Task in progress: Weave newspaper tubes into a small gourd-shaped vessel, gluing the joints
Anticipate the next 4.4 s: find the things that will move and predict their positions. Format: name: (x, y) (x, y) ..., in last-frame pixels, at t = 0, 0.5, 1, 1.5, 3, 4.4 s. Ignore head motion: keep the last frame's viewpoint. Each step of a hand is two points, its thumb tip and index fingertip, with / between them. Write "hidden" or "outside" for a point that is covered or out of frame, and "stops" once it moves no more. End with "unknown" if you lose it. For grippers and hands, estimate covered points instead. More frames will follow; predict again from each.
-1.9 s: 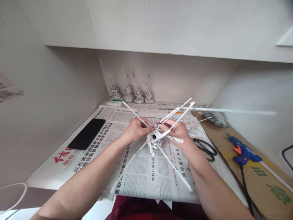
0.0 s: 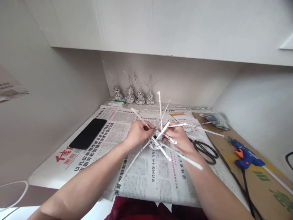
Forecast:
left hand: (155, 130)/(155, 129) (157, 128)/(156, 126) (156, 125)/(153, 123) (157, 127)/(155, 125) (159, 130)/(153, 131) (157, 127)/(155, 127)

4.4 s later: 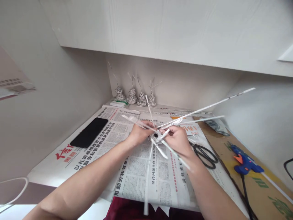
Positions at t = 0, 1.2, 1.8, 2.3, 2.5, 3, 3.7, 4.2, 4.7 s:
left hand: (159, 129)/(157, 129) (158, 131)/(158, 129) (159, 131)/(160, 128) (159, 131)/(160, 130) (158, 130)/(158, 128) (157, 132)/(160, 131) (159, 131)/(158, 130) (161, 136)/(158, 133) (157, 129)/(155, 128)
right hand: (161, 131)/(160, 131) (160, 130)/(159, 130) (162, 128)/(162, 130) (159, 128)/(161, 132) (159, 132)/(160, 131) (159, 132)/(161, 132) (160, 132)/(160, 132) (162, 132)/(156, 130) (162, 129)/(167, 140)

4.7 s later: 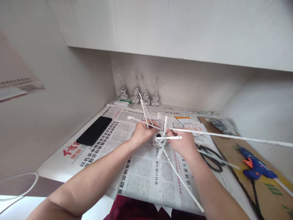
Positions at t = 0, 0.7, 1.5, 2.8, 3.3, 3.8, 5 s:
left hand: (160, 129)/(158, 127) (163, 128)/(159, 127) (158, 128)/(158, 130) (154, 126)/(155, 128) (154, 126)/(155, 128) (156, 127)/(157, 128) (160, 129)/(158, 129)
right hand: (166, 129)/(171, 140) (164, 127)/(166, 128) (163, 129)/(164, 130) (163, 129)/(162, 131) (159, 137)/(159, 131) (164, 127)/(163, 131) (163, 128)/(163, 130)

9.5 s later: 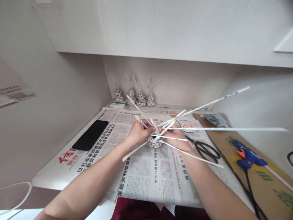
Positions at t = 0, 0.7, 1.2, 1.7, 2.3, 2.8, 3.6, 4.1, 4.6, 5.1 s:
left hand: (156, 129)/(154, 129) (153, 127)/(153, 128) (154, 127)/(152, 129) (155, 129)/(155, 131) (157, 130)/(158, 131) (157, 130)/(158, 131) (155, 132)/(155, 130) (158, 131)/(157, 129) (155, 127)/(154, 127) (156, 124)/(152, 123)

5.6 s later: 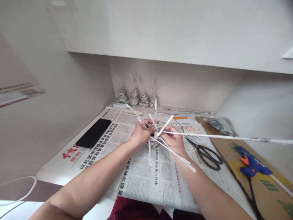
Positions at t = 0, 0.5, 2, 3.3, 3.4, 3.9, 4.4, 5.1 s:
half-woven newspaper gourd with long spokes: (154, 138) (155, 136) (155, 139) (156, 144) (157, 143) (159, 141) (158, 139) (155, 139)
left hand: (157, 129)/(157, 124) (154, 126)/(156, 124) (156, 130)/(157, 126) (161, 132)/(160, 131) (161, 131)/(160, 130) (161, 129)/(160, 128) (161, 131)/(162, 130) (157, 129)/(158, 126)
right hand: (159, 131)/(161, 130) (160, 127)/(160, 130) (160, 133)/(159, 130) (163, 128)/(159, 125) (164, 128)/(160, 126) (170, 121)/(167, 126) (173, 120)/(168, 126) (163, 128)/(165, 129)

